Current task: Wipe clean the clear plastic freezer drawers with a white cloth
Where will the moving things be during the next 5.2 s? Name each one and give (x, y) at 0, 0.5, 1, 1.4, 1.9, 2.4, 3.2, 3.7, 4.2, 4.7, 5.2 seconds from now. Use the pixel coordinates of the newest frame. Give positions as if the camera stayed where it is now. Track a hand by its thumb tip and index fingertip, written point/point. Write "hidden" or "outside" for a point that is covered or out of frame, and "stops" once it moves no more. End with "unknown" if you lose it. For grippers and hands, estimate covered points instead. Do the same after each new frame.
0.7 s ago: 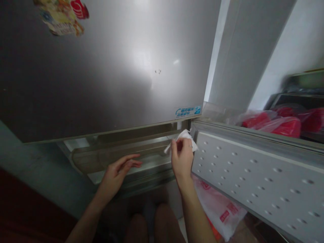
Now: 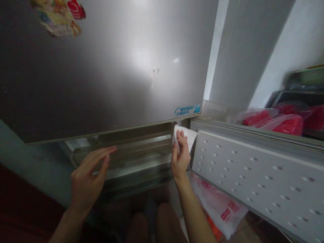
white cloth: (185, 137) (174, 137) (172, 137) (183, 135) (182, 135) (182, 135) (107, 148) (89, 155) (164, 138) (168, 139) (85, 154)
clear plastic freezer drawer: (133, 148) (130, 148) (129, 148) (132, 148) (132, 148) (132, 147) (137, 146) (136, 146) (137, 148) (138, 148) (139, 145)
left hand: (110, 157)/(115, 151) (84, 174)/(69, 163) (84, 173)/(72, 164) (85, 174)/(73, 164) (86, 174)/(73, 164) (86, 175)/(74, 164) (82, 177)/(78, 168) (78, 180)/(76, 173) (80, 180)/(79, 172) (80, 181)/(80, 171) (82, 182)/(83, 173)
right hand: (176, 145)/(174, 137) (168, 146)/(164, 134) (167, 144)/(163, 133) (176, 142)/(173, 132) (175, 143)/(173, 131) (174, 143)/(171, 132) (93, 165)/(88, 161) (80, 178)/(79, 174) (158, 150)/(152, 146) (161, 148)/(157, 140) (70, 175)/(71, 171)

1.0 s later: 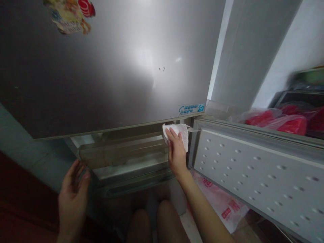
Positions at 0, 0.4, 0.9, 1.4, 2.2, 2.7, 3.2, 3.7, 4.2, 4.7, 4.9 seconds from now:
white cloth: (176, 135) (187, 134) (186, 133) (186, 133) (111, 145) (94, 152) (167, 136) (172, 137) (90, 150) (139, 140) (173, 134)
clear plastic freezer drawer: (133, 145) (136, 146) (135, 145) (135, 145) (141, 143) stops
left hand: (90, 169)/(78, 159) (90, 169)/(79, 160) (91, 169)/(79, 160) (91, 171)/(79, 160) (87, 173)/(83, 164) (84, 175)/(82, 168) (85, 175)/(84, 167) (86, 176)/(85, 167) (87, 178)/(88, 169) stops
right hand: (171, 142)/(167, 131) (179, 141)/(177, 130) (178, 141)/(176, 130) (177, 141)/(175, 130) (98, 161)/(94, 158) (86, 174)/(85, 170) (162, 148)/(156, 144) (164, 146)/(161, 138) (77, 170)/(77, 167) (134, 156)/(126, 153) (168, 146)/(162, 140)

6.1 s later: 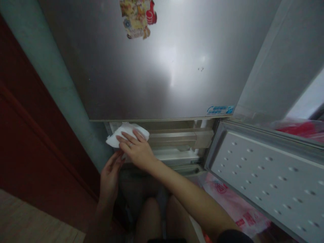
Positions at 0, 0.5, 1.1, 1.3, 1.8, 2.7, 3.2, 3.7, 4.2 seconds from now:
white cloth: (127, 135) (195, 132) (174, 132) (137, 133) (158, 131) (155, 133) (139, 136) (205, 133) (158, 136)
right hand: (122, 149)/(119, 147) (190, 142)/(185, 141) (167, 141)/(162, 132) (129, 143)/(125, 138) (152, 139)/(146, 132) (149, 145)/(143, 138) (135, 152)/(131, 151) (200, 145)/(197, 140) (156, 149)/(149, 147)

